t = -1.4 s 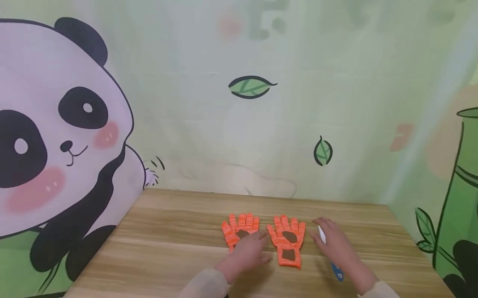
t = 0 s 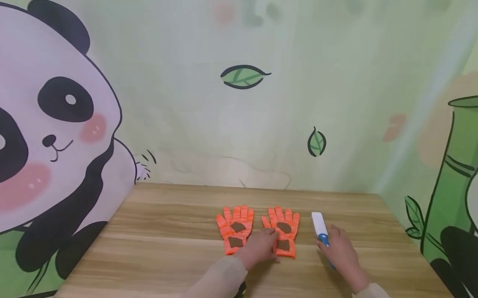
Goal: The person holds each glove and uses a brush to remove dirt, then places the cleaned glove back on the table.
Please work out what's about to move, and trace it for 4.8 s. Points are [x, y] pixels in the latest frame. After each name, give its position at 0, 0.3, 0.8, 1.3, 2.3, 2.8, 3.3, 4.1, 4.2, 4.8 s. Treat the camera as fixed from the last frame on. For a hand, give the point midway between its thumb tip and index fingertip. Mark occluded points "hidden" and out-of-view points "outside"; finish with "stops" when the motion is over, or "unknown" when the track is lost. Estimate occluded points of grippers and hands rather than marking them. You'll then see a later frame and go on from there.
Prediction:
white brush with blue handle: [323, 238] [323, 237] [320, 228] [303, 233] [309, 225] [300, 227] [310, 224] [307, 226] [303, 233] [302, 232]
right hand: [314, 227] [315, 228] [313, 224] [298, 229] [302, 226] [299, 226] [303, 226] [302, 228] stops

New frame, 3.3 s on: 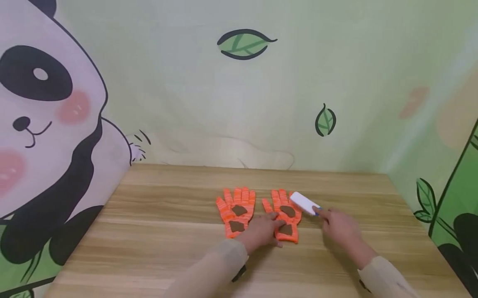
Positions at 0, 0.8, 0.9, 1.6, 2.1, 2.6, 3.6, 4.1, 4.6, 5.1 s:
white brush with blue handle: [314, 210] [312, 213] [307, 219] [306, 219] [311, 212] [315, 212] [305, 218] [312, 211] [314, 211] [307, 218]

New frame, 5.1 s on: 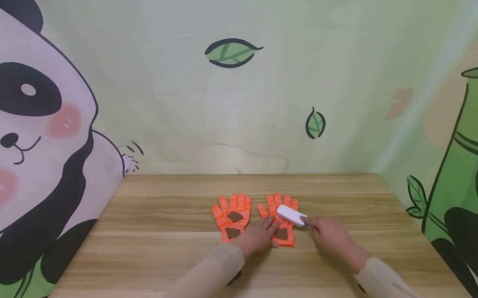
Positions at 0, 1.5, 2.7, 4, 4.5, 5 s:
white brush with blue handle: [302, 220] [303, 220] [324, 214] [300, 240] [307, 238] [306, 234]
left hand: [274, 227] [274, 228] [274, 227] [269, 242] stops
right hand: [299, 215] [299, 215] [312, 213] [296, 237] [300, 236] [302, 234]

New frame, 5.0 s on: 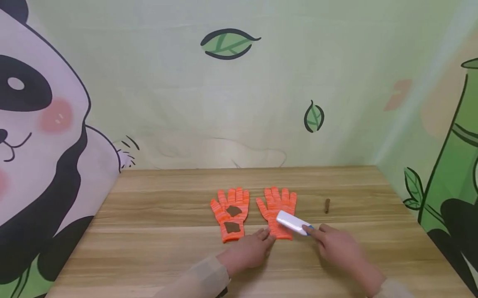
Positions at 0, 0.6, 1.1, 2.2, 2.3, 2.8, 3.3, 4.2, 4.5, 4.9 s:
white brush with blue handle: [305, 228] [303, 235] [309, 237] [325, 236] [337, 228] [335, 226] [318, 231] [311, 228] [313, 228] [323, 230]
right hand: [301, 228] [299, 233] [304, 233] [319, 232] [327, 226] [328, 225] [313, 229] [304, 225] [308, 227] [317, 228]

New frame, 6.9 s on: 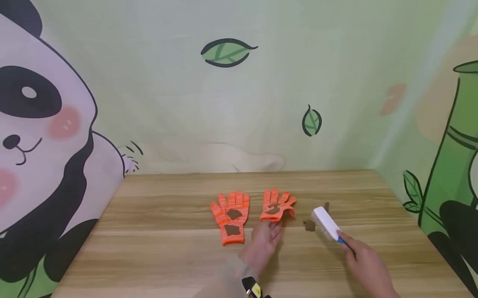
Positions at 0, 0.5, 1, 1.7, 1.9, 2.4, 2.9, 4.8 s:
orange knit glove: [276, 208] [277, 223] [279, 222] [279, 222] [279, 223] [279, 223] hidden [281, 223]
white brush with blue handle: [336, 233] [332, 232] [330, 231] [302, 224] [297, 220] [300, 217] [292, 224] [301, 222]
left hand: [267, 210] [274, 240] [286, 242] [267, 228] [266, 229] [263, 235] unknown
right hand: [329, 232] [325, 231] [324, 229] [297, 221] [291, 218] [291, 219] [288, 220] [294, 219]

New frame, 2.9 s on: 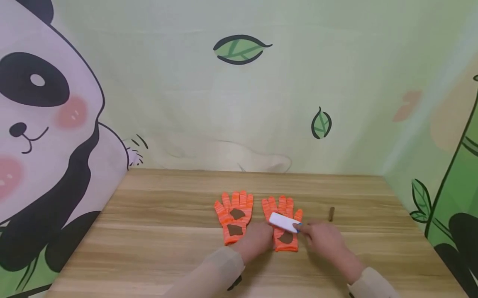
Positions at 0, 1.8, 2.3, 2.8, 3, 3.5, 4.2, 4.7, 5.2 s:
white brush with blue handle: [296, 227] [305, 225] [302, 225] [296, 223] [311, 225] [303, 226] [310, 226] [295, 221] [305, 218]
right hand: [293, 222] [299, 222] [296, 222] [292, 220] [302, 222] [297, 223] [303, 223] [293, 218] [299, 216]

